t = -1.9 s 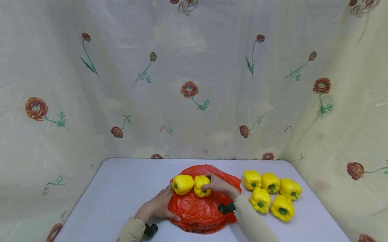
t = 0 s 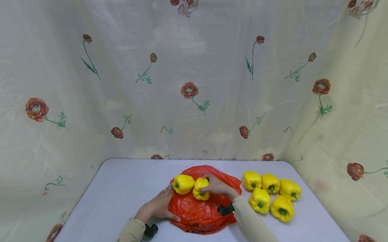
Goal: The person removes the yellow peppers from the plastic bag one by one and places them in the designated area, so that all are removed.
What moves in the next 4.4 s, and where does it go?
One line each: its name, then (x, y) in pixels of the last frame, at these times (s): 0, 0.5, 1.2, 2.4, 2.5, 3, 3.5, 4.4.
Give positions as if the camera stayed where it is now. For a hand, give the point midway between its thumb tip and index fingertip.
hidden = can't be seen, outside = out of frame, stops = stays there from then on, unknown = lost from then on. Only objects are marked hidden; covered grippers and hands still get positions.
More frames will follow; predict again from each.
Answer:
yellow bell pepper: (201, 189) (201, 188) (204, 185) (230, 191) (232, 193) (239, 195) (252, 196) (299, 199)
right hand: (204, 181) (204, 180) (207, 178) (232, 182) (234, 183) (240, 186) (252, 187) (296, 187)

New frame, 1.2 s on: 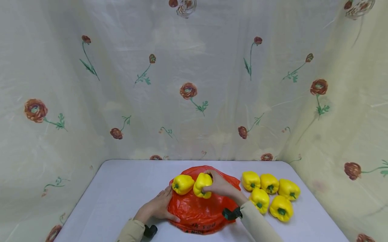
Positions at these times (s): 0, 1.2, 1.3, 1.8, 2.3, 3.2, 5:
yellow bell pepper: (203, 186) (229, 191) (231, 193) (238, 195) (251, 196) (297, 199) (306, 214)
right hand: (206, 178) (231, 182) (233, 183) (239, 186) (251, 187) (294, 187) (304, 204)

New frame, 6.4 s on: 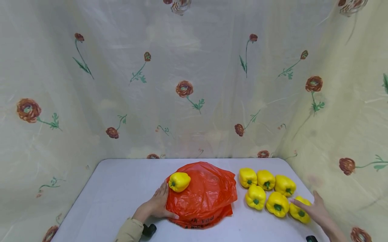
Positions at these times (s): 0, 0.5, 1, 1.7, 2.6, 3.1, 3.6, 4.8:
right hand: (302, 191) (289, 180) (260, 176) (222, 176) (208, 172) (197, 170) (189, 172) (186, 177)

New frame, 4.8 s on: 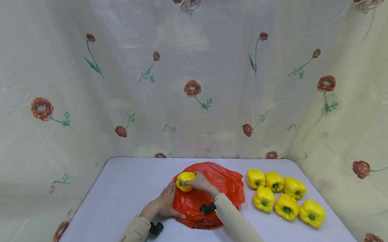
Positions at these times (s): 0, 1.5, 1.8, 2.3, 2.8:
yellow bell pepper: (186, 182) (206, 187) (219, 188) (243, 196) (251, 213)
right hand: (193, 176) (212, 180) (222, 182) (245, 188) (252, 205)

